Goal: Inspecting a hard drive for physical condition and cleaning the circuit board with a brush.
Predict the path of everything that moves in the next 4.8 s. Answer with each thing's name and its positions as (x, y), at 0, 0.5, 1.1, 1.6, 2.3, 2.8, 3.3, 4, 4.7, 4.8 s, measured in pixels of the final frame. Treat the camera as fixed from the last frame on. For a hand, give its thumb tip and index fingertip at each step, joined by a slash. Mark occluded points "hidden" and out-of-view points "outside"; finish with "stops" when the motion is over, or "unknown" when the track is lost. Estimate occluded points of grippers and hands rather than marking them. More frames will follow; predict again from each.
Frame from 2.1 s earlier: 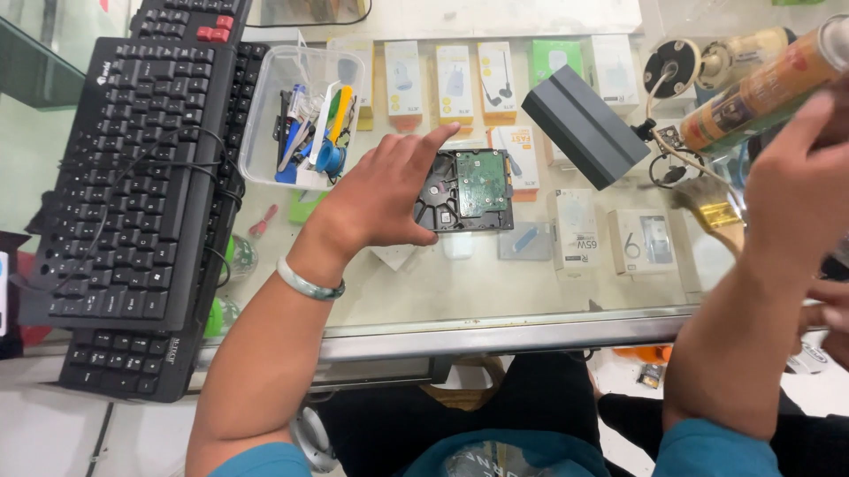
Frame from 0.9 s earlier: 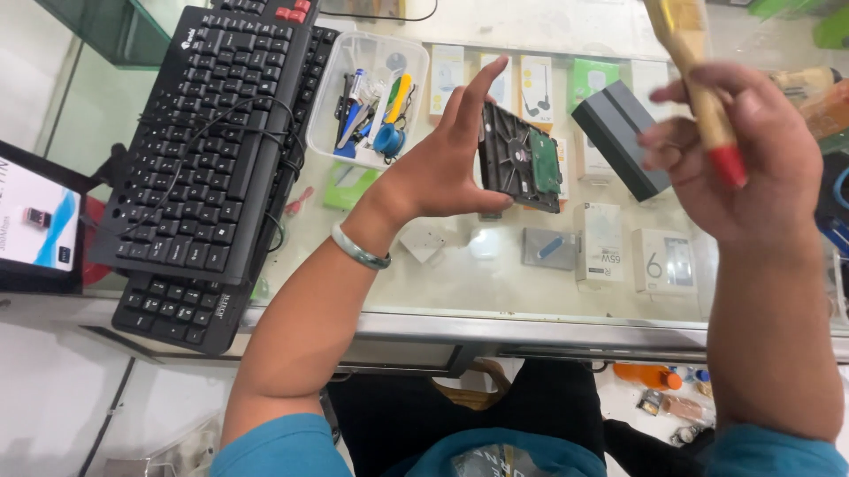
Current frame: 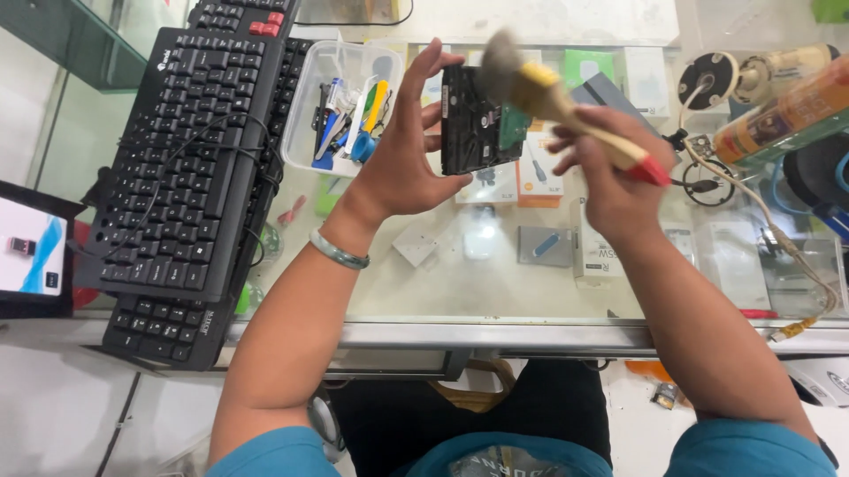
black hard drive with green circuit board: (483, 119) (483, 115) (476, 112) (483, 113) (466, 102) (482, 106) (493, 121) (477, 104) (451, 90) (451, 89)
wooden paintbrush with red tip: (564, 110) (579, 91) (552, 79) (530, 94) (509, 111) (529, 111) (541, 111) (568, 104) (541, 102) (536, 113)
left hand: (476, 173)/(436, 49) (478, 168)/(428, 39) (483, 156)/(402, 37) (485, 161)/(410, 41) (475, 149)/(389, 38) (486, 159)/(404, 48) (497, 167)/(407, 50) (486, 153)/(402, 47) (471, 137)/(398, 44) (482, 134)/(398, 44)
right hand: (585, 134)/(578, 112) (586, 114)/(581, 91) (563, 101)/(554, 78) (552, 113)/(543, 88) (534, 133)/(521, 107) (546, 119)/(530, 107) (558, 105)/(540, 103) (576, 109)/(567, 107) (556, 113)/(544, 98) (552, 111)/(541, 101)

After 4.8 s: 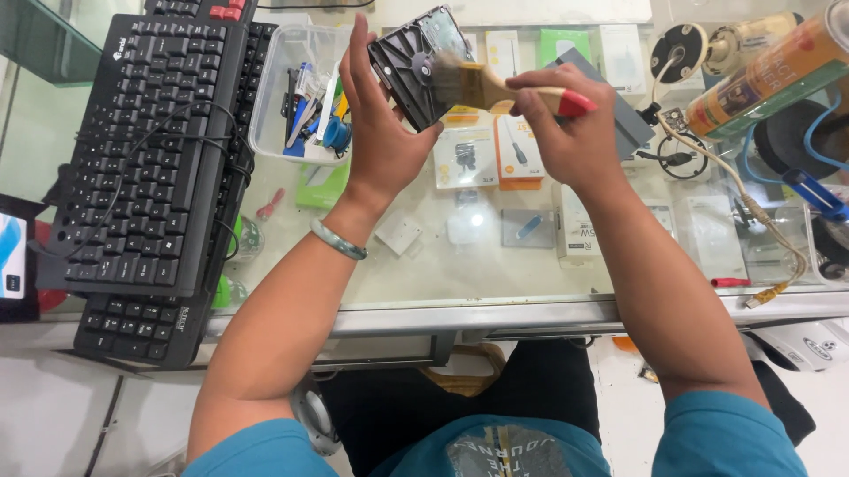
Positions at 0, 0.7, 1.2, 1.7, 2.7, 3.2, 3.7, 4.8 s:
black hard drive with green circuit board: (421, 68) (422, 66) (419, 69) (355, 26) (256, 26) (282, 13) outside (423, 69)
wooden paintbrush with red tip: (508, 90) (519, 72) (536, 72) (573, 136) (419, 90) (448, 165) outside outside
left hand: (455, 115)/(361, 22) (430, 123)/(369, 21) (430, 124)/(355, 17) (391, 71)/outside (304, 30)/(115, 15) (335, 41)/(149, 0) (348, 51)/outside (433, 130)/(345, 2)
right hand: (523, 87)/(512, 78) (524, 84)/(518, 71) (535, 83)/(531, 68) (581, 102)/(571, 119) (426, 60)/(437, 78) (443, 127)/(446, 137) outside outside

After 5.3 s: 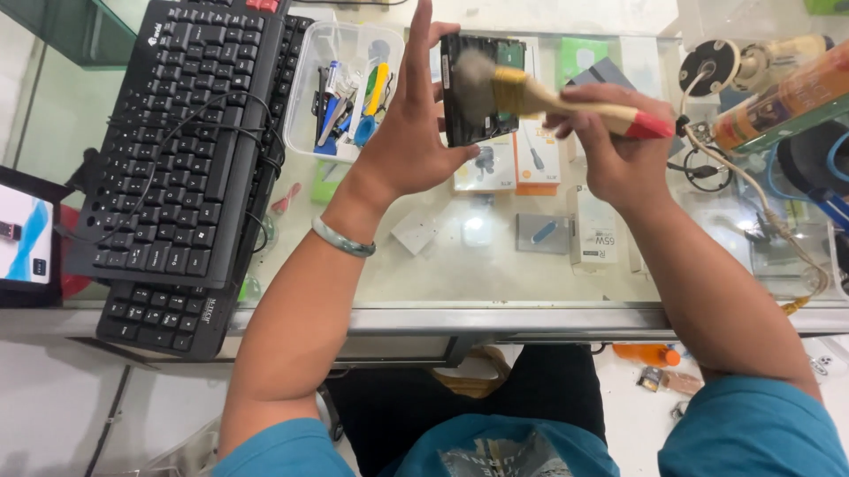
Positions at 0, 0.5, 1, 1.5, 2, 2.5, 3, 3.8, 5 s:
black hard drive with green circuit board: (482, 89) (465, 75) (471, 72) (488, 84) (519, 101) (480, 78) (472, 67) (471, 69) (461, 68)
wooden paintbrush with red tip: (554, 103) (526, 127) (521, 105) (559, 66) (584, 47) (589, 58) (587, 82) (560, 90) (566, 87)
left hand: (484, 142)/(426, 12) (484, 128)/(405, 11) (484, 131)/(423, 17) (494, 136)/(437, 30) (511, 155)/(445, 34) (479, 137)/(427, 11) (472, 125)/(418, 9) (464, 117)/(418, 13) (455, 122)/(409, 14)
right hand: (580, 113)/(562, 96) (543, 137)/(533, 130) (538, 123)/(528, 107) (575, 76)/(565, 57) (596, 58)/(589, 36) (607, 77)/(594, 56) (605, 100)/(591, 79) (577, 102)/(556, 92) (576, 100)/(559, 88)

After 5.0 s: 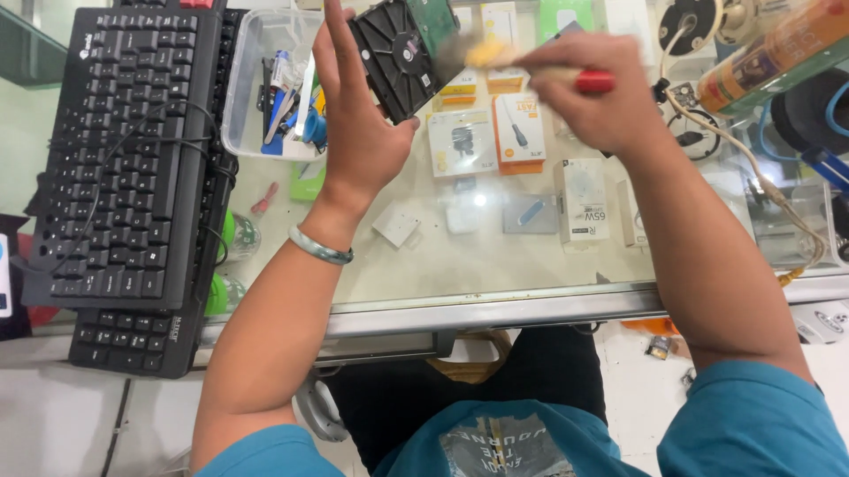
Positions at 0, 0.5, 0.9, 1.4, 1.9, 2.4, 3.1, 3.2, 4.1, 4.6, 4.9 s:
black hard drive with green circuit board: (406, 53) (414, 52) (420, 51) (428, 55) (423, 48) (423, 48) (427, 52) (427, 54) (421, 55) (422, 51) (429, 46)
wooden paintbrush with red tip: (524, 62) (525, 55) (547, 38) (546, 22) (503, 43) (510, 38) (504, 44) (512, 34) (487, 63) (476, 79) (478, 92)
left hand: (412, 111)/(333, 1) (403, 112)/outside (416, 118)/outside (424, 108)/(353, 2) (443, 100)/outside (443, 104)/outside (446, 106)/outside (433, 106)/outside (434, 107)/outside (441, 107)/outside (431, 108)/outside
right hand: (536, 76)/(517, 64) (535, 59)/(522, 46) (555, 39)/(544, 35) (551, 32)/(546, 13) (521, 54)/(503, 43) (525, 56)/(512, 38) (504, 75)/(506, 47) (515, 67)/(518, 33) (497, 89)/(478, 77) (495, 119)/(475, 107) (491, 125)/(476, 117)

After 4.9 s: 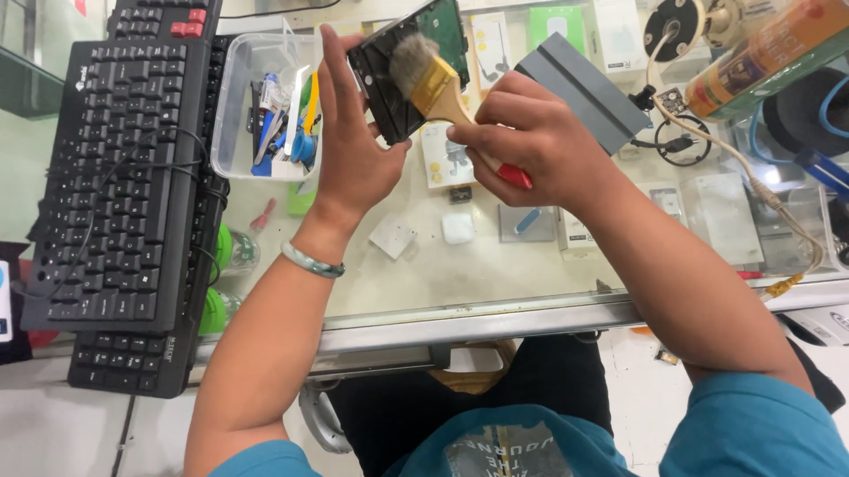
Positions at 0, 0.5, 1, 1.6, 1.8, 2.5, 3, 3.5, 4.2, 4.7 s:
wooden paintbrush with red tip: (455, 111) (490, 85) (494, 108) (491, 61) (536, 26) (481, 57) (466, 67) (487, 97) (477, 99) (499, 39)
left hand: (415, 127)/(327, 29) (433, 124)/(321, 43) (426, 125)/(315, 38) (421, 133)/(318, 35) (414, 131)/(318, 35) (422, 130)/(326, 41) (427, 128)/(324, 38) (419, 124)/(316, 36) (411, 140)/(314, 31) (413, 127)/(329, 29)
right hand: (471, 143)/(453, 136) (503, 77)/(488, 85) (495, 100)/(492, 122) (515, 45)/(490, 51) (524, 18)/(514, 12) (505, 41)/(486, 46) (484, 87)/(472, 67) (495, 89)/(485, 93) (500, 96)/(484, 92) (496, 74)/(503, 42)

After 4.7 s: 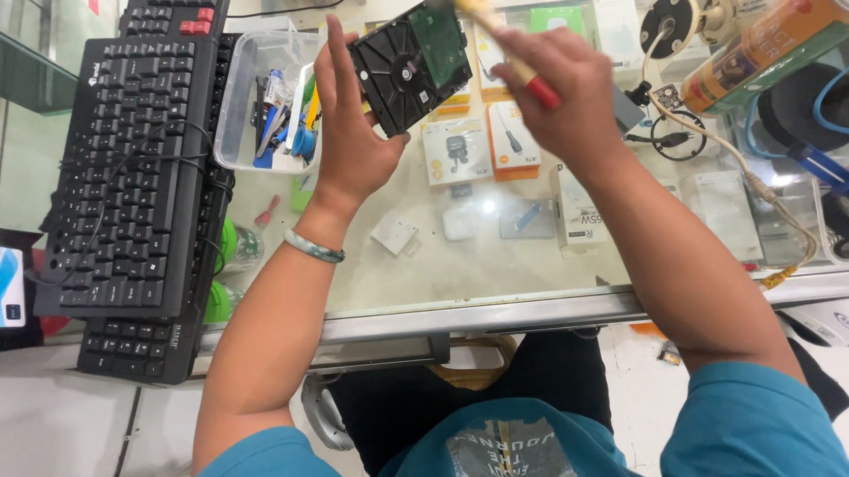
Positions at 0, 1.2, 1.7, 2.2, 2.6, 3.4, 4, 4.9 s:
black hard drive with green circuit board: (410, 65) (397, 65) (403, 63) (395, 62) (396, 64) (411, 66) (411, 73) (426, 95)
wooden paintbrush with red tip: (496, 32) (484, 89) (499, 82) (450, 143) (446, 138) (458, 116) (479, 73) (478, 103)
left hand: (412, 119)/(331, 21) (394, 124)/(319, 21) (383, 122)/(336, 26) (401, 108)/(319, 21) (396, 112)/(320, 24) (421, 117)/(334, 28) (431, 120)/(337, 23) (451, 153)/(378, 46)
right hand: (493, 67)/(500, 35) (495, 123)/(478, 104) (508, 102)/(491, 89) (468, 170)/(448, 163) (458, 157)/(440, 151) (470, 138)/(459, 135) (482, 105)/(479, 79) (487, 132)/(486, 108)

